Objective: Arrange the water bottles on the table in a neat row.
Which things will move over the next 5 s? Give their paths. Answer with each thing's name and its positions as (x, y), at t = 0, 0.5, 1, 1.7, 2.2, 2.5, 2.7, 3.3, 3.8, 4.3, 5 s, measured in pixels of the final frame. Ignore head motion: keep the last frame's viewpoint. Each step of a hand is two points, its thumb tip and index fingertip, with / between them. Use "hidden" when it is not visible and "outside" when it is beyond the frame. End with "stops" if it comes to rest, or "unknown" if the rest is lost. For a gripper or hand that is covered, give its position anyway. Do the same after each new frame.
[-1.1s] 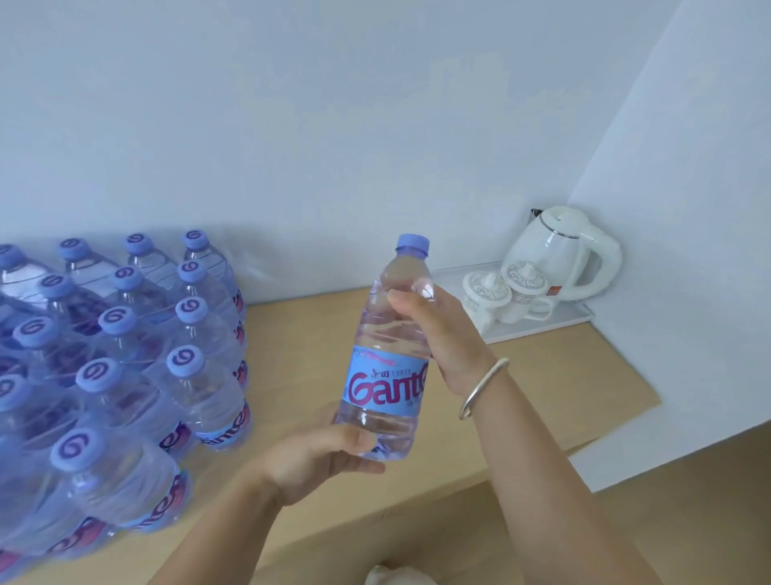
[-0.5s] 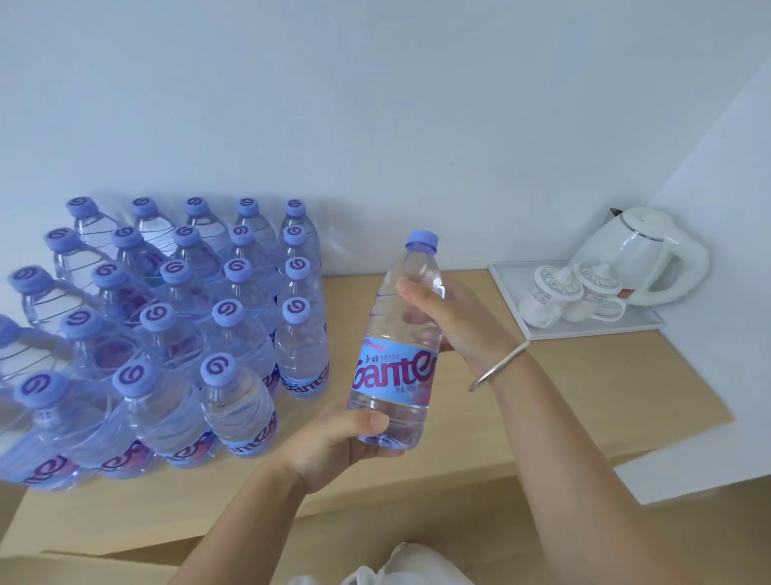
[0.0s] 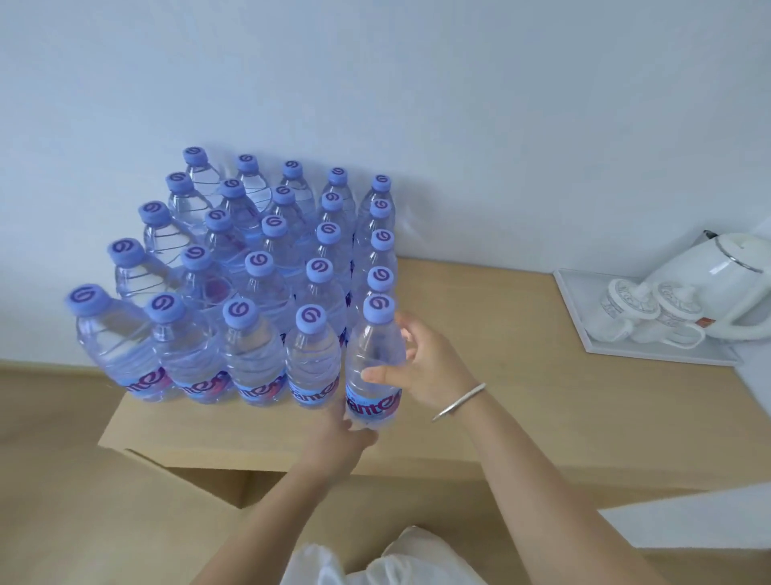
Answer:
left hand: (384, 431)/(370, 383) (373, 428)/(366, 393) (376, 427)/(367, 386) (78, 395)/(87, 396) (84, 319)/(137, 318) (98, 319)/(142, 316) (105, 320)/(142, 321) (118, 263)/(156, 271) (147, 199)/(146, 178) (375, 269)/(362, 225) (398, 240)/(377, 202)
right hand: (359, 372)/(370, 324) (356, 377)/(372, 334) (356, 376)/(371, 330) (346, 420)/(370, 377) (336, 402)/(358, 366) (328, 395)/(362, 362) (338, 410)/(361, 368) (390, 308)/(370, 310) (407, 274)/(395, 292) (392, 268)/(363, 282) (389, 240)/(367, 243)

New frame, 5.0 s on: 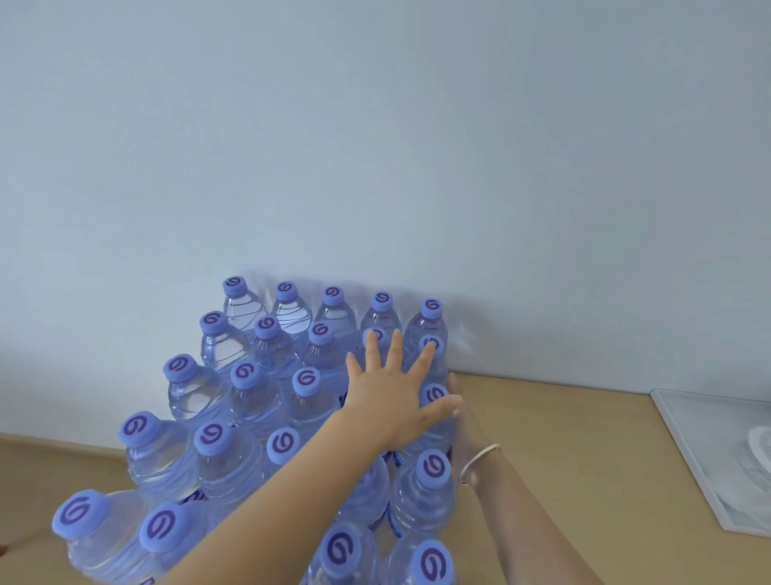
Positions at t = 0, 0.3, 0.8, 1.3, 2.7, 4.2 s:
left hand: (457, 399)/(430, 339) (449, 372)/(420, 322) (450, 346)/(420, 308) (100, 365)/(111, 354) (225, 319)/(256, 335) outside/(130, 567)
right hand: (444, 376)/(417, 379) (466, 361)/(442, 376) (440, 348)/(415, 364) (303, 342)/(305, 304) (203, 308)/(231, 277) outside

